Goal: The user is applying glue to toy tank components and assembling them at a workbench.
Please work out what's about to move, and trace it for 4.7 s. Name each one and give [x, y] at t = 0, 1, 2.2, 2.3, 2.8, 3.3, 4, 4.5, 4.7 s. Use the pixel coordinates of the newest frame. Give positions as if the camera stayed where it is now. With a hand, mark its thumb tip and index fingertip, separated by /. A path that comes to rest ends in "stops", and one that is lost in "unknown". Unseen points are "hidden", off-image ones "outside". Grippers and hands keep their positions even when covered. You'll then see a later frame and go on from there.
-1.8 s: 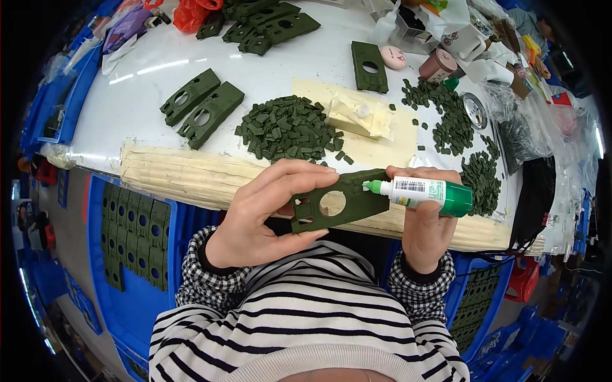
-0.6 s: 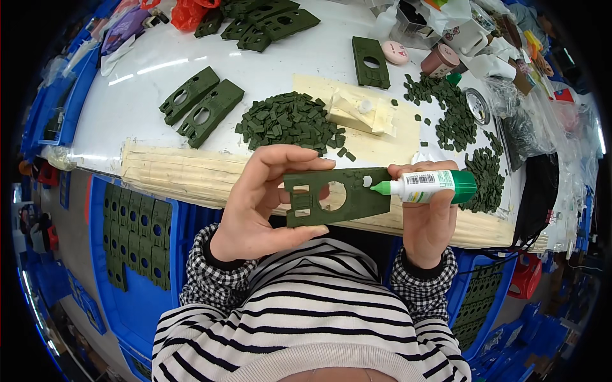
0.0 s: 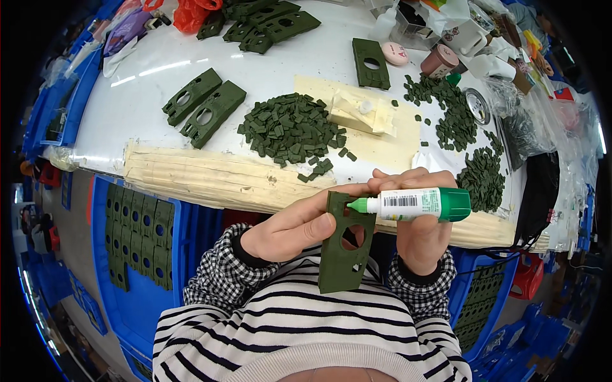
green toy tank hull: [347, 242] [344, 241] [342, 240] [342, 240] [337, 235] stops
left hand: [332, 218]/[362, 183] [332, 216]/[365, 185] [332, 211]/[365, 186] [333, 211]/[365, 186] [323, 199]/[364, 182] [317, 196]/[360, 179] stops
right hand: [429, 223]/[409, 180] [426, 227]/[405, 180] [415, 231]/[403, 182] [414, 232]/[403, 183] [442, 215]/[420, 176] stops

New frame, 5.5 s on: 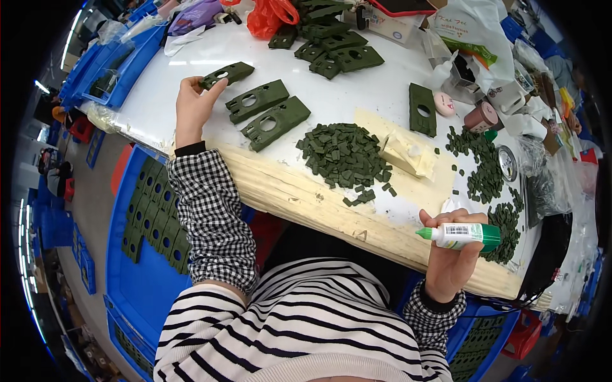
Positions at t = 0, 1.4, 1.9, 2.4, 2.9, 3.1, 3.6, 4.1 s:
white and green glue bottle: [461, 235] [483, 242] [453, 230] [449, 229] [449, 229] [448, 229] [447, 232] [453, 224]
green toy tank hull: [228, 74] [257, 84] stops
green toy tank hull: [357, 59] [390, 187] [381, 224] [378, 223] [377, 224] [377, 224] [375, 220] [372, 215]
left hand: [226, 79]/[204, 80] [356, 210]/[379, 150] [359, 243]/[377, 197] stops
right hand: [484, 247]/[459, 219] [503, 264]/[482, 219] [461, 243]/[452, 213] [455, 242]/[450, 210] [456, 241]/[450, 209] [455, 241]/[449, 210] [453, 246]/[448, 213] [481, 234]/[450, 211]

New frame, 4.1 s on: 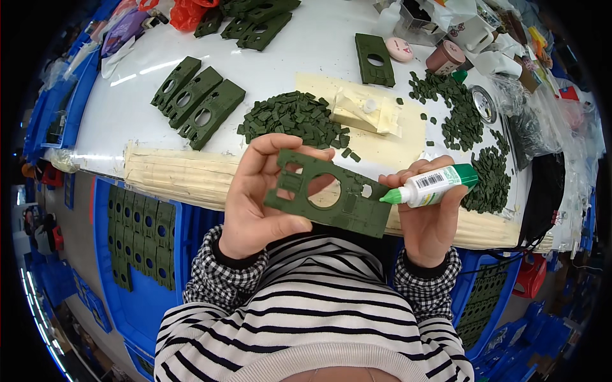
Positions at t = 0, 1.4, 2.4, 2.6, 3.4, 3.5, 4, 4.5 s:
white and green glue bottle: [432, 184] [417, 197] [415, 201] [413, 200] [430, 198] [430, 198] [430, 198] [435, 204]
green toy tank hull: [330, 193] [352, 233] [350, 232] [349, 232] [334, 230] stops
left hand: [313, 217]/[304, 128] [342, 212]/[366, 174] unknown
right hand: [469, 192]/[426, 169] [426, 217]/[412, 172] [425, 228]/[407, 175] [426, 227]/[407, 175] [448, 216]/[428, 175] [447, 217]/[429, 175] [446, 218]/[430, 174] [453, 229]/[434, 179]

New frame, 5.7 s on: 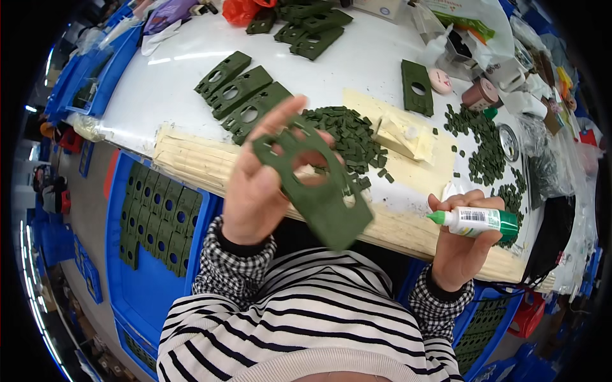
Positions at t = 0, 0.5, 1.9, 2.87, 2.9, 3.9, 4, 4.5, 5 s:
white and green glue bottle: [475, 222] [469, 226] [462, 220] [460, 219] [460, 219] [465, 224] [468, 223] [453, 250] [441, 234]
green toy tank hull: [314, 181] [192, 60] hidden [214, 66] stops
green toy tank hull: hidden hidden hidden hidden hidden [348, 22] [362, 74] [384, 220] [371, 200]
stack of green toy tank hulls: hidden outside outside [372, 54] [373, 54] [364, 58] stops
left hand: [268, 157]/[294, 107] [192, 68]/[176, 63] [311, 0]/outside [368, 66]/[374, 38] [369, 61]/[374, 33] outside [320, 31]/[362, 39] [349, 144]/[395, 181] [361, 234]/[363, 170]
right hand: [500, 238]/[472, 204] [494, 241]/[469, 207] [477, 233]/[456, 203] [476, 231]/[456, 202] [476, 232]/[456, 202] [484, 238]/[462, 205] [490, 238]/[466, 207] [473, 268]/[450, 230] [463, 249]/[439, 215]

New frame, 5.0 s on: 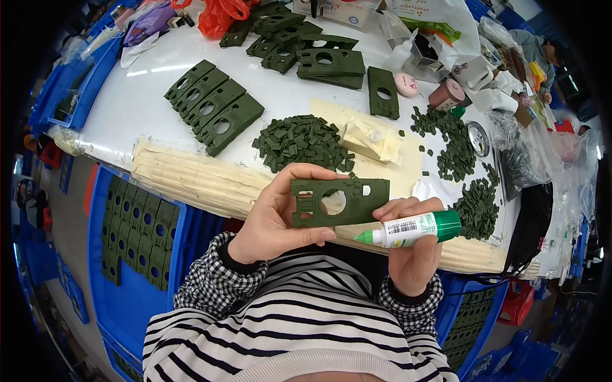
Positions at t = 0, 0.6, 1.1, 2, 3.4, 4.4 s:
white and green glue bottle: [411, 229] [420, 216] [414, 216] [414, 215] [404, 219] [393, 219]
green toy tank hull: [339, 202] [339, 215] [334, 215] [335, 211] [335, 243] [337, 243]
left hand: [332, 236]/[331, 174] [332, 248]/[331, 183] [330, 248]/[326, 183] [329, 242]/[327, 178] [333, 220]/[358, 190] [336, 228]/[358, 191]
right hand: [434, 241]/[408, 212] [433, 230]/[420, 195] [428, 231]/[417, 195] [429, 230]/[416, 195] [416, 243]/[404, 200] [401, 246]/[395, 198]

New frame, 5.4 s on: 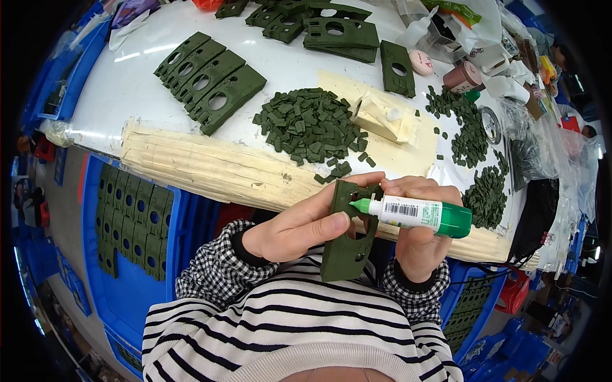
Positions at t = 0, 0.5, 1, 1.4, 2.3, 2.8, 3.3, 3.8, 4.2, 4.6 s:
white and green glue bottle: [413, 213] [436, 206] [428, 211] [425, 210] [423, 215] [431, 212] [426, 185] stops
green toy tank hull: [349, 231] [341, 226] [329, 223] [328, 223] [329, 222] [329, 222] [296, 195] [270, 173] [275, 187] [280, 187]
left hand: [351, 212]/[370, 173] [342, 204]/[370, 176] [337, 198]/[367, 182] [335, 198]/[367, 181] [333, 196]/[369, 179] [338, 195]/[368, 181] [275, 153]/[334, 138] [238, 127]/[300, 103] [238, 137]/[311, 114] [235, 142]/[318, 119]
right hand: [420, 246]/[416, 187] [458, 229]/[434, 185] [444, 239]/[432, 188] [440, 240]/[430, 187] [435, 247]/[428, 193] [452, 244]/[434, 187] [431, 198]/[435, 172] outside outside outside

